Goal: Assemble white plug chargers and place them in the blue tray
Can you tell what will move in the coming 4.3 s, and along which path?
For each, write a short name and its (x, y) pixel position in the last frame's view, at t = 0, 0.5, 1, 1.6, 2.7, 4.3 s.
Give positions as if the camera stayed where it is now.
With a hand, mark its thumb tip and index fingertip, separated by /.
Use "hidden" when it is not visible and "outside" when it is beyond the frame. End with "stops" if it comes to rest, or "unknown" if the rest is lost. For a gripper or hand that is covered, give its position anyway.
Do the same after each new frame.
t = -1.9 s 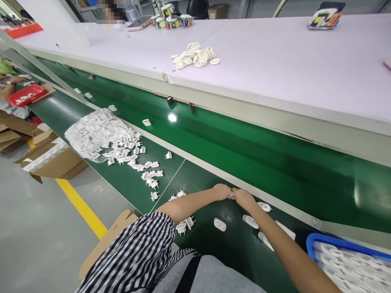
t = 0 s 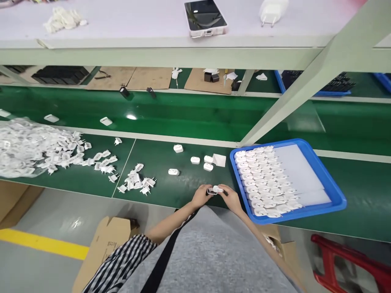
white plug charger: (214, 190) (211, 192) (212, 193) (210, 184) (206, 169) (294, 165)
group of white plug chargers: (205, 162) (205, 162) (205, 162) (205, 162) (203, 162) (280, 154)
left hand: (212, 196)/(213, 187) (210, 195)/(210, 187) (210, 199)/(209, 195) (195, 192)/(192, 187) (198, 165)/(200, 157) (280, 157)/(278, 145)
right hand: (219, 190)/(216, 187) (213, 194)/(210, 188) (215, 194)/(212, 192) (212, 187)/(211, 184) (205, 174)/(208, 152) (291, 173)/(290, 150)

